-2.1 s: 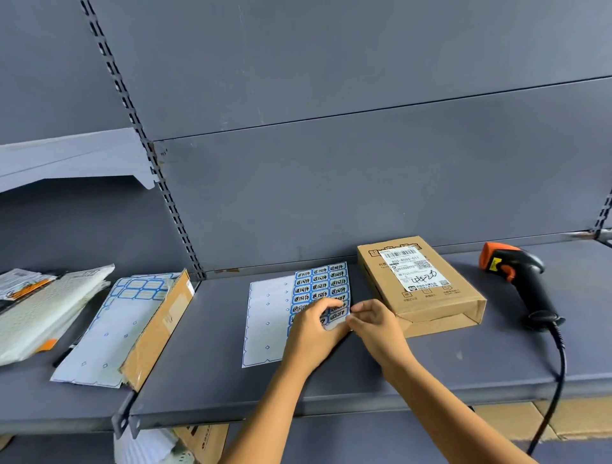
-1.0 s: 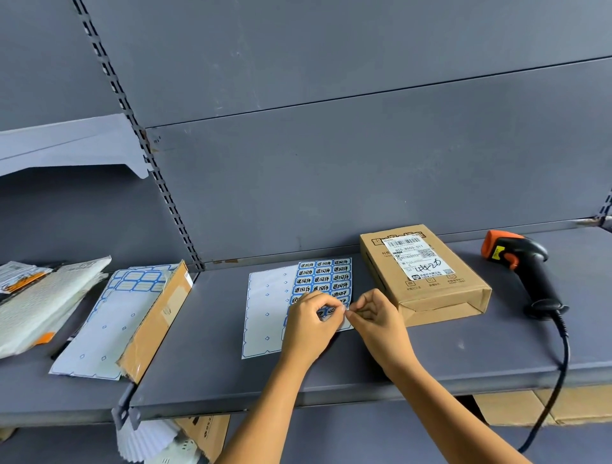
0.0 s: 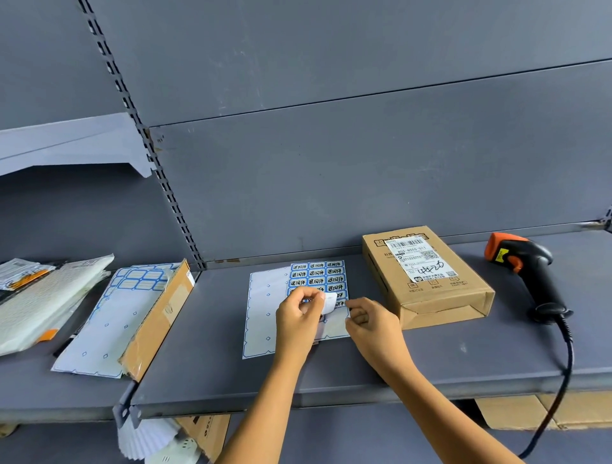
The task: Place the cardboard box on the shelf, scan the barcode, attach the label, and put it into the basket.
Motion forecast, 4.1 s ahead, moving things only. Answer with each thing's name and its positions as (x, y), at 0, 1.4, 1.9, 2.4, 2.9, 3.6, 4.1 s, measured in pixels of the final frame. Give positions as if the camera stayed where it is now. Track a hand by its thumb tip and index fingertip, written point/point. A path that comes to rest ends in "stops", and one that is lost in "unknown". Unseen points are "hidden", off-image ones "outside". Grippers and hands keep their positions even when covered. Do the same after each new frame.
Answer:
brown cardboard box: (427, 276) (427, 276) (427, 276) (427, 276) (427, 276) (427, 276) (419, 261)
sheet of blue-bordered handwritten labels: (319, 287) (314, 300) stops
small blue-bordered label sticker: (326, 302) (411, 239) (468, 251) (469, 256) (464, 260) (469, 260) (470, 261)
left hand: (320, 295)/(322, 299) (395, 283)/(393, 286) (464, 291)/(462, 277) (462, 272)/(463, 238) (463, 291)/(459, 281) (471, 271)/(461, 246) (469, 273)/(458, 246)
right hand: (351, 318)/(343, 302) (425, 242)/(424, 252) (483, 249)/(492, 256) (485, 256)/(497, 263) (478, 260)/(485, 268) (465, 270)/(468, 284) (466, 274)/(463, 280)

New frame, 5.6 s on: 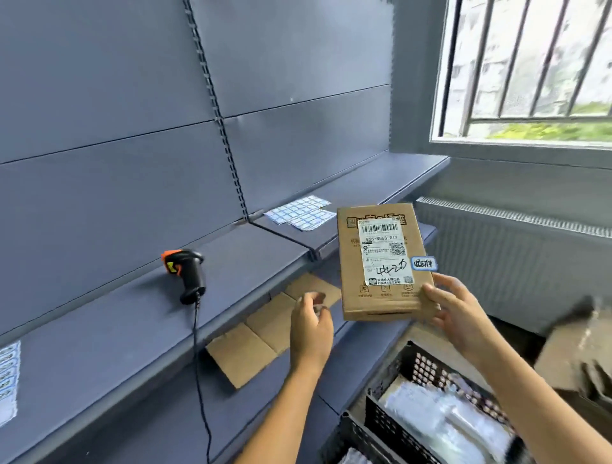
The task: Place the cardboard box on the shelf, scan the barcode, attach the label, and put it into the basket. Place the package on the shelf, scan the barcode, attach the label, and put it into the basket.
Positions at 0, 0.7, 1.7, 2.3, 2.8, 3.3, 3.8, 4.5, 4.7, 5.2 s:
brown cardboard box: (384, 262) (523, 344) (561, 297) (471, 295) (451, 359) (475, 439) (472, 448) (466, 445) stops
small blue-bordered label sticker: (424, 263) (594, 369) outside (510, 275) (471, 330) (489, 418) (488, 429) (473, 428) (469, 427) hidden
left hand: (320, 305)/(324, 295) (420, 374)/(425, 366) (514, 314)/(517, 324) (479, 314)/(475, 320) (472, 387)/(469, 389) outside outside outside outside outside
right hand: (418, 281)/(416, 273) (582, 395)/(583, 379) outside (510, 295)/(505, 290) (486, 342)/(494, 340) (489, 431)/(494, 426) (490, 439)/(494, 434) (458, 438)/(462, 433) outside outside

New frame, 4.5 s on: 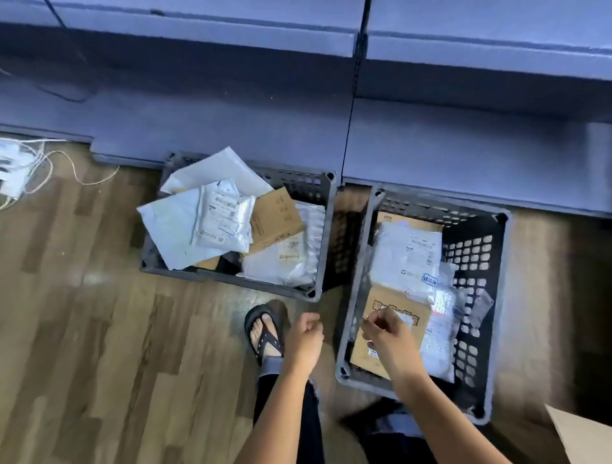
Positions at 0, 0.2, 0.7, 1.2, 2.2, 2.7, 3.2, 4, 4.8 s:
white plastic mailer package: (225, 219) (225, 219) (225, 219) (209, 223) hidden hidden hidden hidden hidden
left hand: (318, 324)/(323, 320) (271, 297)/(275, 294) (202, 253)/(207, 247) (196, 256)/(201, 248) outside unknown
right hand: (362, 322)/(369, 329) (308, 294)/(309, 296) (222, 226)/(249, 221) (212, 215)/(222, 215) unknown

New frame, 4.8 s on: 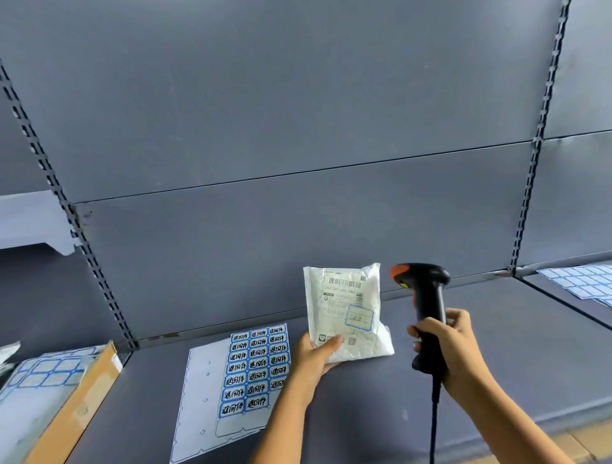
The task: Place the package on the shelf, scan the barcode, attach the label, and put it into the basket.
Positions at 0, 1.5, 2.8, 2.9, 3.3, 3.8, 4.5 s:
white plastic mailer package: (345, 313) (343, 308) (357, 346) stops
black and orange barcode scanner: (427, 308) (439, 314) (440, 321) stops
sheet of blue-bordered handwritten labels: (255, 373) (255, 373) (263, 370) (262, 372) (265, 377) (268, 382) (265, 375)
left hand: (343, 340)/(336, 328) (341, 330)/(334, 319) (252, 386)/(246, 367) (267, 405)/(250, 372) (271, 405)/(255, 374) (277, 420)/(260, 375) (256, 384)/(253, 375)
right hand: (413, 328)/(431, 314) (445, 314)/(437, 324) (333, 345)/(325, 329) (289, 390)/(285, 384) (279, 389)/(284, 383) (283, 384)/(294, 369) (268, 397)/(268, 385)

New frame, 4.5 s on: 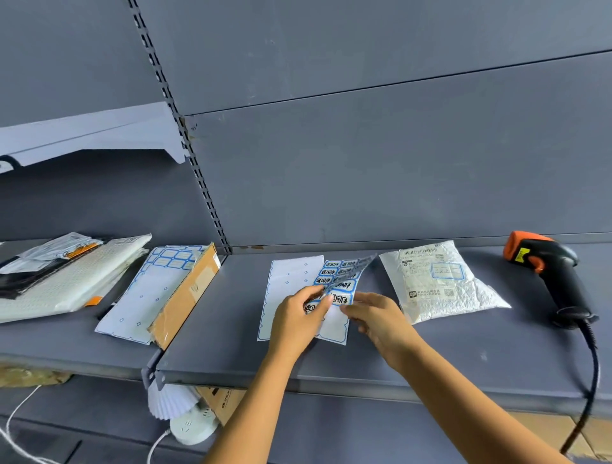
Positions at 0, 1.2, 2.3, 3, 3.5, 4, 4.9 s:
sheet of blue-bordered handwritten labels: (338, 292) (371, 279) (367, 281) (354, 283) (352, 290) (350, 290) (339, 289)
small blue-bordered label sticker: (314, 306) (345, 306) (345, 310) (338, 301) (335, 296) (332, 297) (374, 284)
left hand: (330, 296)/(327, 289) (355, 306)/(356, 295) (352, 307)/(351, 310) (335, 302)/(343, 307) (325, 298)/(333, 300) (321, 296)/(328, 298) (368, 295)/(367, 295)
right hand: (340, 308)/(341, 298) (357, 305)/(355, 289) (356, 311)/(367, 293) (352, 316)/(366, 256) (355, 316)/(353, 285) (355, 317)/(353, 285) (372, 286)/(377, 301)

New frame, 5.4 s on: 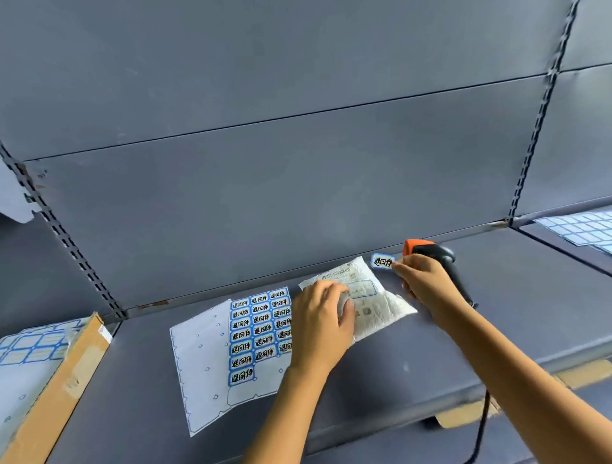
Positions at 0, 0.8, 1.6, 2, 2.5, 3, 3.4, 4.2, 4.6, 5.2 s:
white plastic mailer package: (361, 298) (361, 298) (364, 301) (362, 299) (406, 277) outside hidden hidden hidden hidden
small blue-bordered label sticker: (383, 261) (366, 266) (365, 273) (363, 270) (427, 250) outside outside hidden hidden hidden
left hand: (349, 300)/(345, 294) (370, 293)/(358, 272) (369, 290)/(363, 267) (366, 290)/(354, 274) (360, 280)/(350, 269) (544, 347)/(536, 339) outside unknown
right hand: (394, 266)/(393, 272) (384, 270)/(389, 269) (374, 296)/(383, 293) (371, 298)/(374, 284) (431, 295)/(439, 269) outside unknown

